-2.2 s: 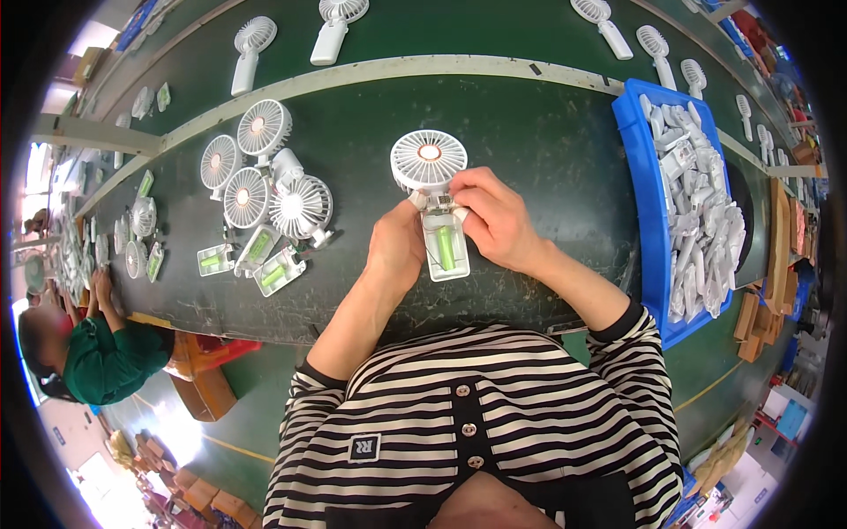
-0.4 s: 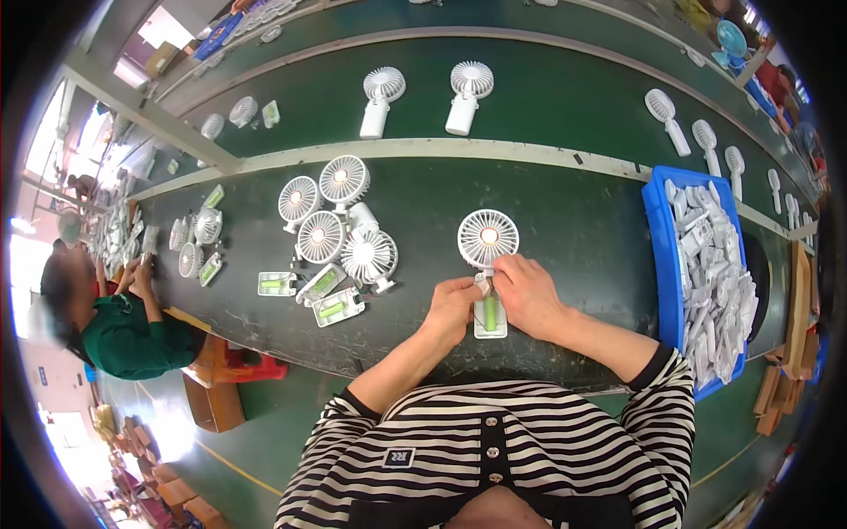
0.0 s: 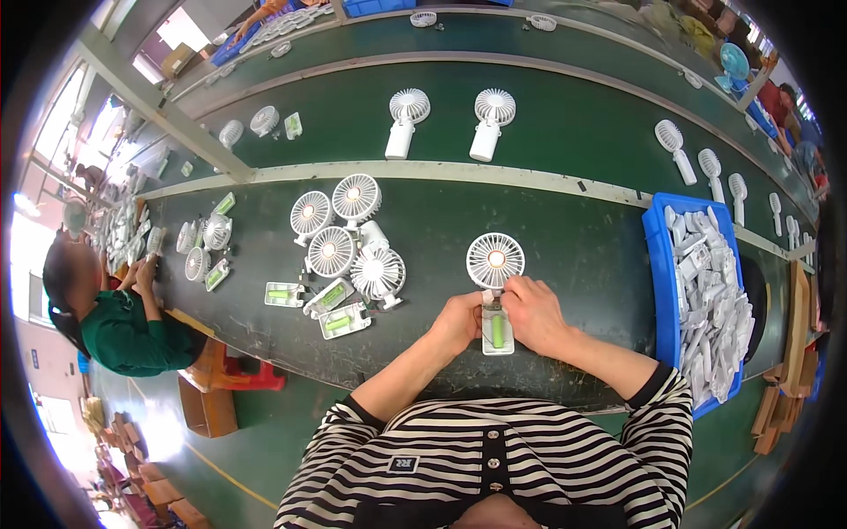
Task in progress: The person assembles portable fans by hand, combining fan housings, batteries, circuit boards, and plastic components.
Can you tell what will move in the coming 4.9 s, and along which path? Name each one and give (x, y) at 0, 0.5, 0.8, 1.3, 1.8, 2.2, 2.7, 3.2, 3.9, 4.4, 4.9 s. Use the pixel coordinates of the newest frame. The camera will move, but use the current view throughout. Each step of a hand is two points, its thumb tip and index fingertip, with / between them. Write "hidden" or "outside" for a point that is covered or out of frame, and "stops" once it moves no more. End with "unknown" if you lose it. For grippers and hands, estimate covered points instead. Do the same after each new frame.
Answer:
white handheld fan with green battery: (495, 290) (492, 276) (479, 246) (483, 241) (486, 261) (488, 268) (489, 272) (498, 279) (476, 284) (476, 289) (490, 290)
left hand: (491, 297)/(498, 298) (493, 286)/(499, 286) (486, 259)/(493, 252) (494, 252)/(498, 245) (491, 274)/(498, 268) (488, 278)/(498, 277) (488, 282)/(497, 282) (499, 292)/(504, 290) (478, 292)/(486, 292) (479, 297)/(487, 295) (489, 304)/(496, 297)
right hand: (509, 311)/(512, 308) (510, 292)/(506, 287) (497, 294)/(506, 271) (501, 280)/(505, 268) (511, 300)/(506, 289) (506, 320)/(497, 309) (506, 333)/(491, 312) (499, 347)/(483, 313) (698, 257)/(702, 255) (694, 252)/(700, 256) (515, 301)/(516, 273)

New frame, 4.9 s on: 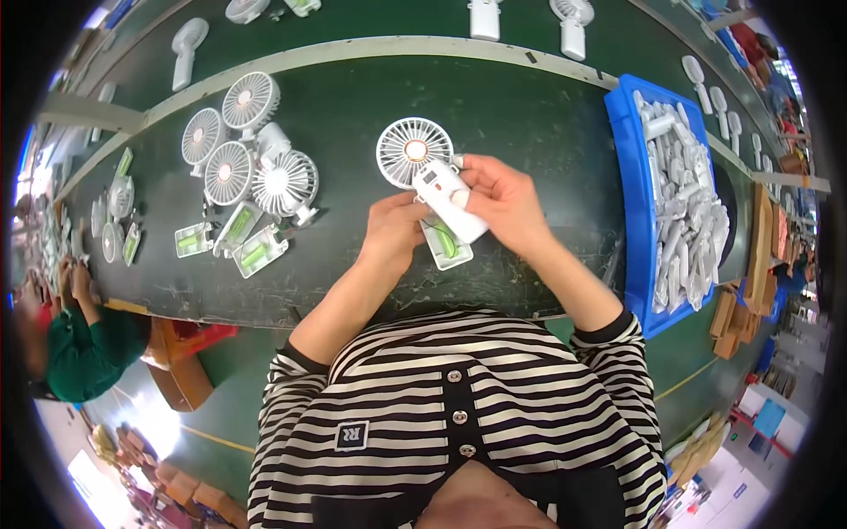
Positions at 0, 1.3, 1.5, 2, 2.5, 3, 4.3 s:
white handheld fan with green battery: (426, 185) (393, 179) (395, 179) (401, 182) (404, 178) (428, 169) outside
white plastic handle cover: (449, 201) (411, 218) (414, 218) (421, 229) (428, 221) (456, 215) (553, 6)
left hand: (428, 203)/(434, 193) (412, 175)/(440, 183) unknown
right hand: (461, 197)/(457, 163) (446, 243)/(457, 199) (447, 244)/(456, 199) (449, 257)/(459, 205) (451, 242)/(468, 206) (436, 229)/(436, 219) (536, 21)/(552, 7)

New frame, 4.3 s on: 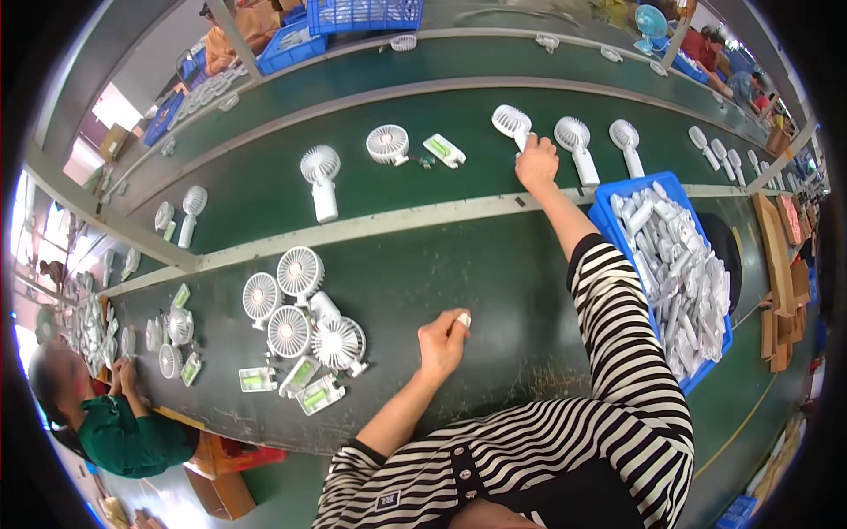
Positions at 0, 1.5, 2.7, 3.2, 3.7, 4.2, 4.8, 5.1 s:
white handheld fan with green battery: (516, 128) (573, 209) stops
white handheld fan with green battery: (408, 147) (457, 307) (457, 337) (468, 329) (431, 325) (450, 338) stops
white plastic handle cover: (525, 144) (583, 222) stops
left hand: (461, 318)/(467, 313) (449, 383)/(455, 363) (458, 373)/(463, 351) (464, 353)/(467, 349) (427, 332)/(442, 331) (451, 344)/(460, 345) (442, 346)/(456, 349) (441, 346)/(457, 349)
right hand: (517, 156)/(527, 138) (462, 288)/(482, 246) (467, 314)/(456, 282) (471, 310)/(464, 276) (457, 352)/(451, 340) (455, 363)/(439, 350) (459, 361)/(445, 344) (456, 360)/(448, 350)

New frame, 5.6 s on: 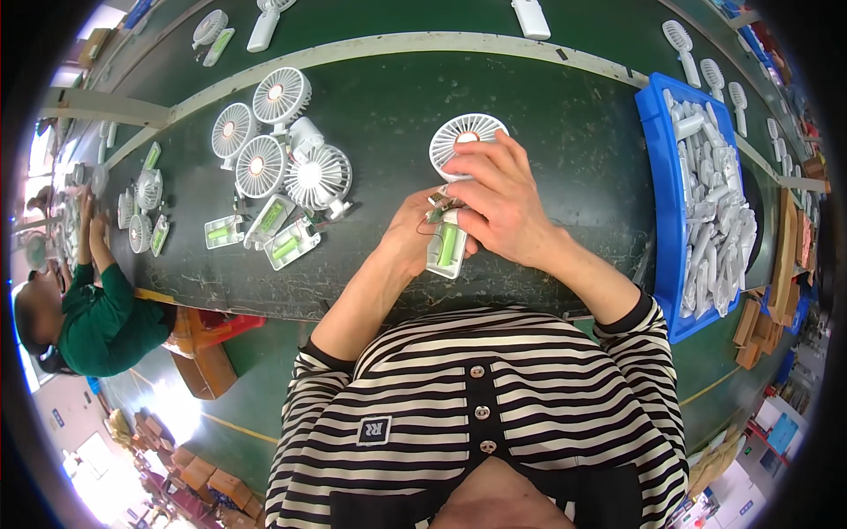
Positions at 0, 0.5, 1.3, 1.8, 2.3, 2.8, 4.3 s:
left hand: (455, 196)/(471, 200) (444, 188)/(467, 190) (447, 184)/(464, 186) (445, 179)/(466, 177) (443, 180)/(463, 177) (449, 187)/(467, 188) (475, 225)/(481, 202)
right hand: (464, 209)/(460, 197) (469, 215)/(467, 209) (491, 211)/(484, 205) (496, 199)/(489, 191) (489, 201)/(483, 190) (482, 209)/(476, 195) (494, 219)/(495, 211)

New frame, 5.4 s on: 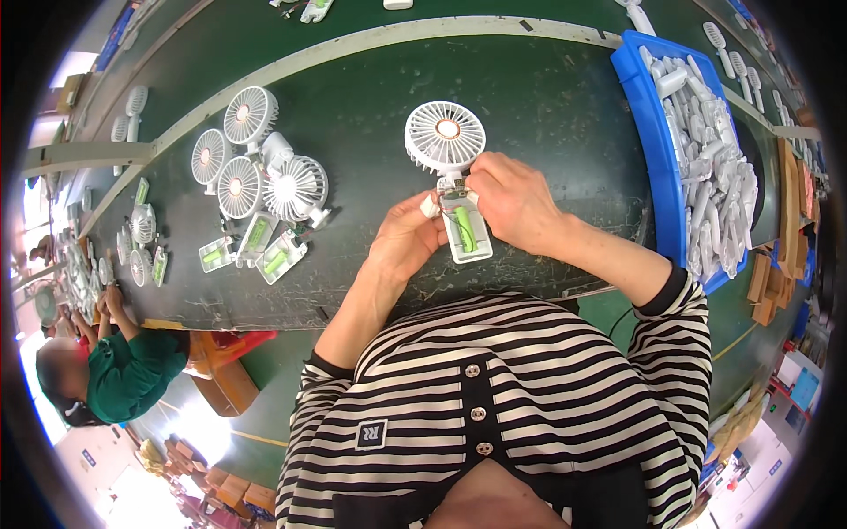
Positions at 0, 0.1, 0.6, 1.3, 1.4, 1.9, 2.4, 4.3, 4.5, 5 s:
white handheld fan with green battery: (451, 176) (451, 176) (447, 177) (432, 166) (417, 149) stops
left hand: (431, 198)/(453, 189) (434, 197)/(454, 187) (447, 205)/(455, 195) (442, 178)/(450, 170) (435, 169)/(440, 159) (426, 166)/(431, 150) (430, 172)/(433, 157) (419, 163)/(433, 154) (418, 165)/(432, 156) (423, 169)/(435, 160)
right hand: (486, 196)/(478, 188) (485, 196)/(477, 188) (474, 203)/(473, 196) (470, 190)/(464, 173) (449, 214)/(460, 144) (438, 188)/(460, 126) (427, 178)/(446, 131) (461, 249)/(434, 225) (462, 252)/(439, 225) (442, 209)/(460, 150)

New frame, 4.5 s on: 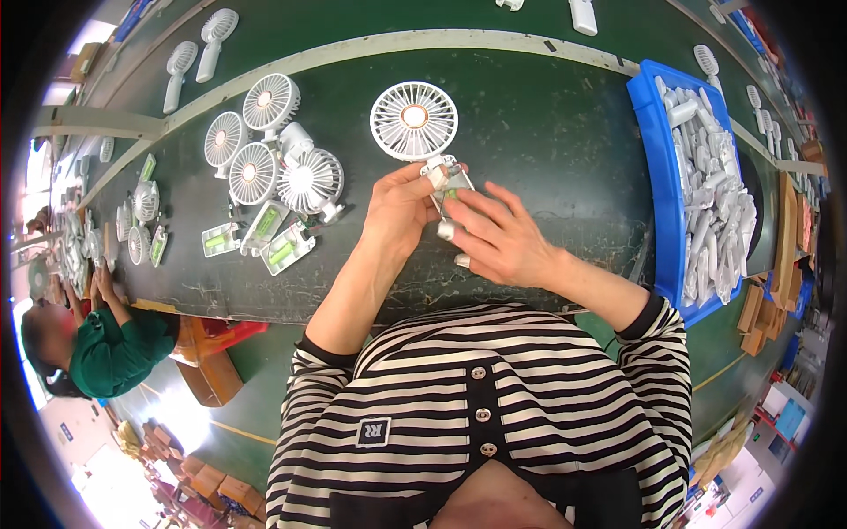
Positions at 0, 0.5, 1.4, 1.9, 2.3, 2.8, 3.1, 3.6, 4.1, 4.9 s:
white handheld fan with green battery: (427, 152) (433, 156) (434, 156) (432, 159) (446, 175) (441, 169) (439, 189) (467, 202) (468, 201) (463, 193)
white handheld fan with green battery: (510, 4) (510, 4) (510, 4) (510, 4) (510, 4) (510, 4) outside (430, 37) (343, 150) (343, 150)
left hand: (438, 170)/(451, 163) (443, 174)/(454, 167) (445, 181)/(452, 169) (444, 182)/(451, 169) (451, 197)/(457, 188) (448, 188)/(458, 184) (447, 205)/(459, 199) (473, 215)/(480, 213) (469, 214)/(480, 208) (460, 206)/(475, 199)
right hand: (470, 259)/(453, 231) (456, 216)/(480, 160) (480, 210)/(494, 149) (481, 228)/(476, 184) (488, 259)/(471, 226) (511, 79)/(501, 64) (578, 26)/(582, 11) (441, 79)/(442, 64) (527, 146)/(536, 117) (743, 256)/(749, 236)

